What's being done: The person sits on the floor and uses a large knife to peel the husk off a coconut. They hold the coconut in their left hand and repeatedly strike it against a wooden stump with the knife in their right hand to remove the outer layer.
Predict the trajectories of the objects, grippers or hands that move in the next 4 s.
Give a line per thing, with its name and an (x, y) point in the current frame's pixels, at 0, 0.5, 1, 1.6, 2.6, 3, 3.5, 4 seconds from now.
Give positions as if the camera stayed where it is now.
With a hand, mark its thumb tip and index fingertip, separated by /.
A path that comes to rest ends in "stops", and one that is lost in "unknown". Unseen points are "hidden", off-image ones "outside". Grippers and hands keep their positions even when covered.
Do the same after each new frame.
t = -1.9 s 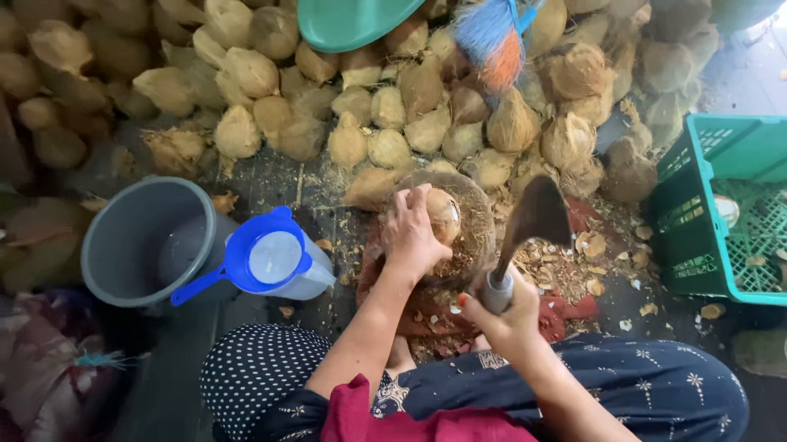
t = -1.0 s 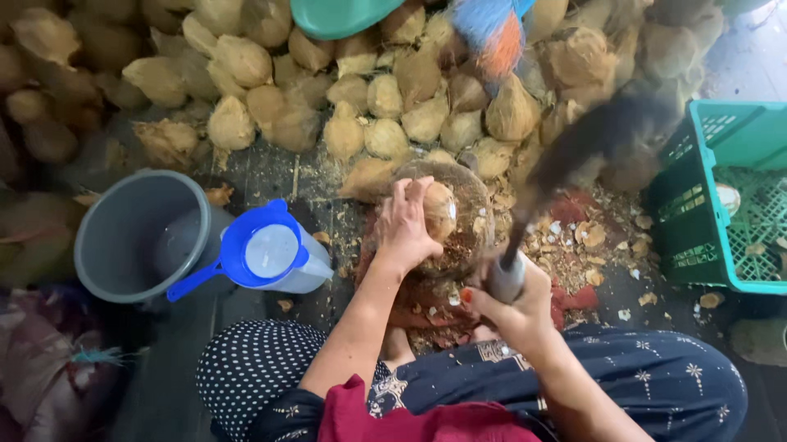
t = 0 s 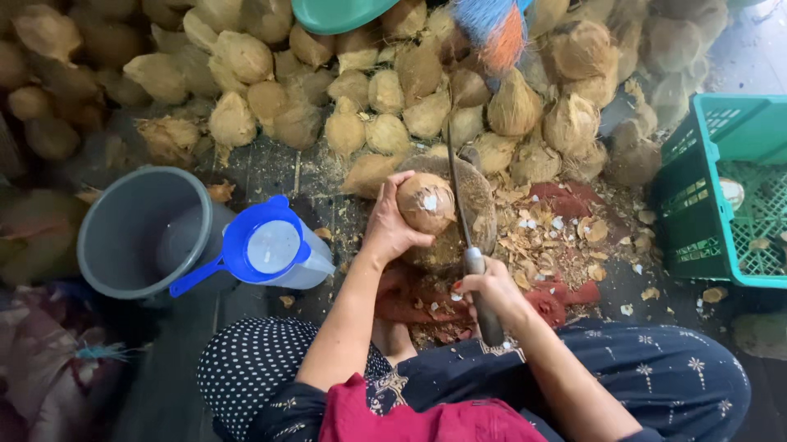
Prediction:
large curved knife: (466, 231) (472, 217) (486, 215) (469, 218) (504, 201) (465, 229) (469, 220) (477, 195)
left hand: (433, 238)/(411, 171) (441, 232)/(434, 166) (440, 233)/(429, 171) (436, 234)/(419, 169) (434, 240)/(420, 174) (435, 233)/(409, 171) (450, 232)/(408, 176) (441, 233)/(409, 176)
right hand: (458, 287)/(462, 279) (459, 282)/(474, 270) (455, 268)/(472, 265) (459, 275)/(466, 265) (462, 270)/(471, 270) (457, 287)/(461, 275) (453, 282)/(462, 275) (463, 291)/(469, 274)

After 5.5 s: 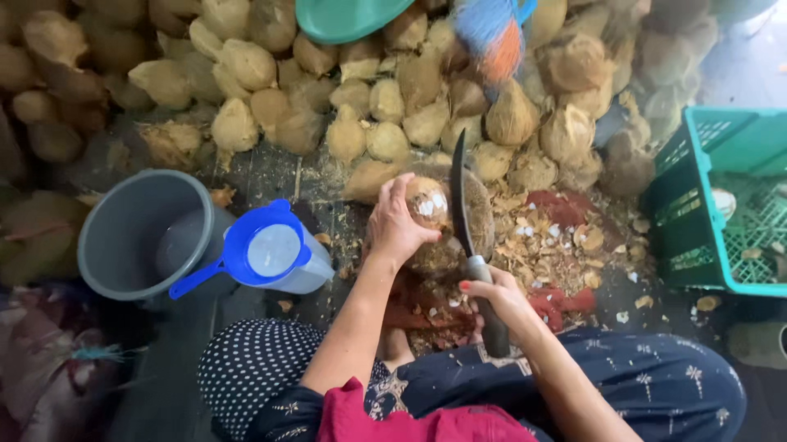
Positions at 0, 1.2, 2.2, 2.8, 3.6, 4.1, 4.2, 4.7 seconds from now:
large curved knife: (466, 239) (542, 184) (530, 194) (445, 245) (531, 183) (538, 183) (458, 237) (468, 216)
right hand: (460, 286)/(467, 285) (483, 259)/(493, 259) (472, 266)/(472, 267) (434, 303)/(442, 304) (473, 268)/(484, 265) (471, 272)/(483, 269) (443, 288)/(447, 289) (454, 286)/(459, 272)

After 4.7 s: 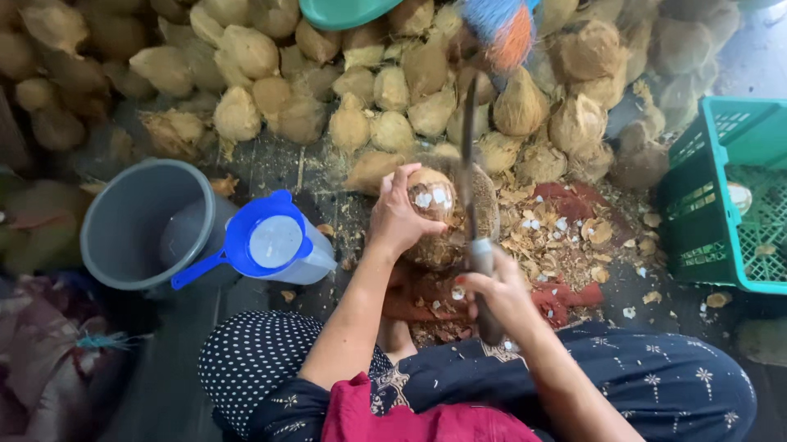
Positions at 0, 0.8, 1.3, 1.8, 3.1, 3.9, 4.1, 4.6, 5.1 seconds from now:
large curved knife: (472, 211) (457, 222) (511, 202) (515, 188) (460, 224) (470, 211) (543, 173) (468, 227) (468, 230)
right hand: (457, 283)/(462, 268) (444, 279)/(452, 276) (458, 270)/(474, 268) (460, 275)/(474, 269) (450, 280)/(454, 278) (456, 273)/(463, 273) (474, 254)/(480, 258) (454, 290)/(460, 286) (454, 284)/(456, 287)

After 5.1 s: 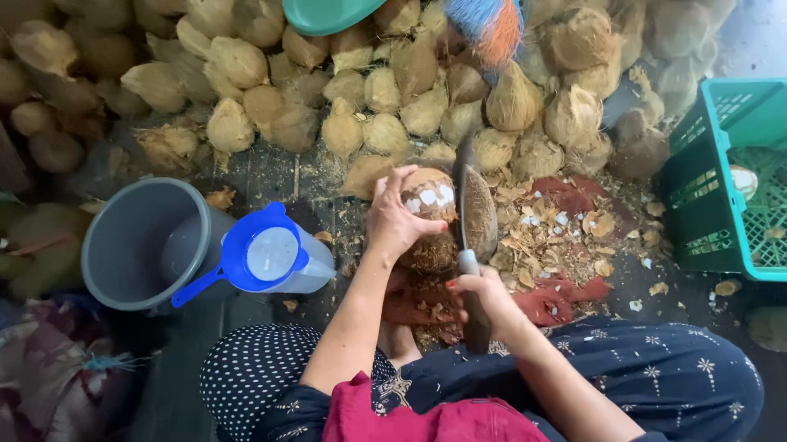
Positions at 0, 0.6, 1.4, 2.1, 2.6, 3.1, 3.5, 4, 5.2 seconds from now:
large curved knife: (462, 231) (452, 237) (478, 199) (495, 186) (513, 176) (476, 212) (459, 226) (456, 233) (519, 204)
left hand: (446, 228)/(413, 170) (437, 228)/(402, 165) (434, 233)/(429, 167) (437, 224)/(430, 160) (437, 215)/(427, 157) (437, 240)/(431, 171) (433, 234)/(426, 172) (430, 234)/(420, 174) (440, 229)/(422, 169)
right hand: (450, 286)/(452, 288) (445, 294)/(452, 293) (466, 295)/(471, 282) (460, 291)/(480, 272) (471, 274)/(484, 260) (464, 278)/(473, 274) (451, 286)/(455, 287) (447, 292)/(450, 289) (463, 269)/(473, 269)

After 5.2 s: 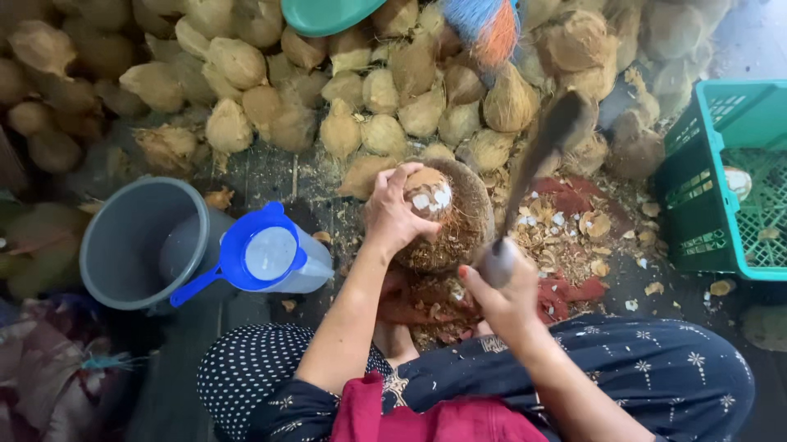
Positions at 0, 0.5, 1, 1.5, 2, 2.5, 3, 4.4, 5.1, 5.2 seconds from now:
partly peeled brown coconut: (424, 196) (419, 199) (422, 201) (412, 205) (421, 200) (420, 202) (418, 206) (427, 216) (414, 214) (416, 213)
large curved knife: (514, 203) (477, 188) (530, 182) (467, 233) (485, 206) (488, 196) (462, 213) (482, 250) (449, 235) (461, 234)
left hand: (437, 228)/(419, 169) (431, 235)/(413, 173) (424, 236)/(417, 175) (435, 234)/(398, 175) (431, 239)/(416, 174) (426, 239)/(421, 178) (431, 241)/(414, 180) (435, 250)/(422, 187) (425, 248)/(409, 187) (425, 249)/(411, 186)
right hand: (459, 267)/(469, 267) (446, 286)/(462, 281) (466, 277)/(482, 271) (456, 274)/(460, 280) (463, 279)/(480, 270) (456, 282)/(474, 272) (442, 289)/(461, 283) (457, 281)/(471, 277) (452, 307)/(461, 298) (450, 306)/(464, 305)

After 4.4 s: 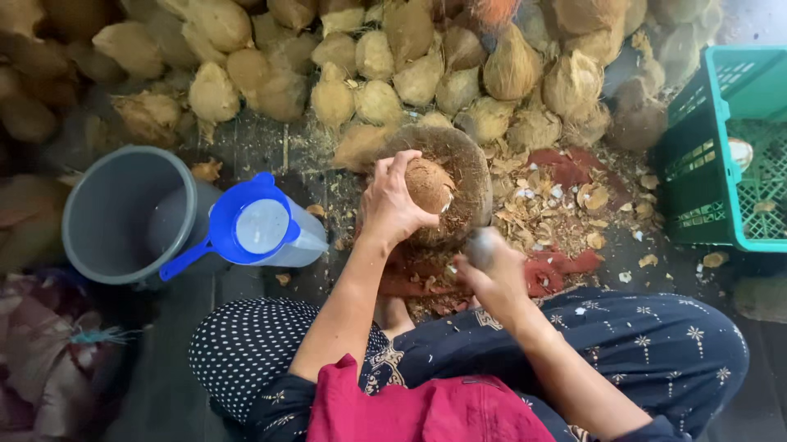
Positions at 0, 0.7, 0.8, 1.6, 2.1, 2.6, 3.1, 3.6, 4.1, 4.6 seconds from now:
partly peeled brown coconut: (425, 187) (412, 184) stops
large curved knife: (482, 221) (448, 205) (462, 204) (464, 207) (451, 218) (453, 207) (448, 203) (453, 203) (466, 217) (462, 207)
left hand: (434, 221)/(420, 156) (424, 219)/(407, 156) (423, 220)/(409, 155) (430, 218)/(408, 153) (425, 224)/(403, 146) (431, 219)/(413, 154) stops
right hand: (456, 253)/(471, 249) (451, 278)/(460, 270) (449, 278)/(464, 276) (456, 265)/(461, 263) (442, 282)/(450, 268) (448, 276)/(452, 268) (444, 275)/(451, 270) (447, 256)/(457, 246) (439, 259)/(453, 255) (448, 266)/(456, 261)

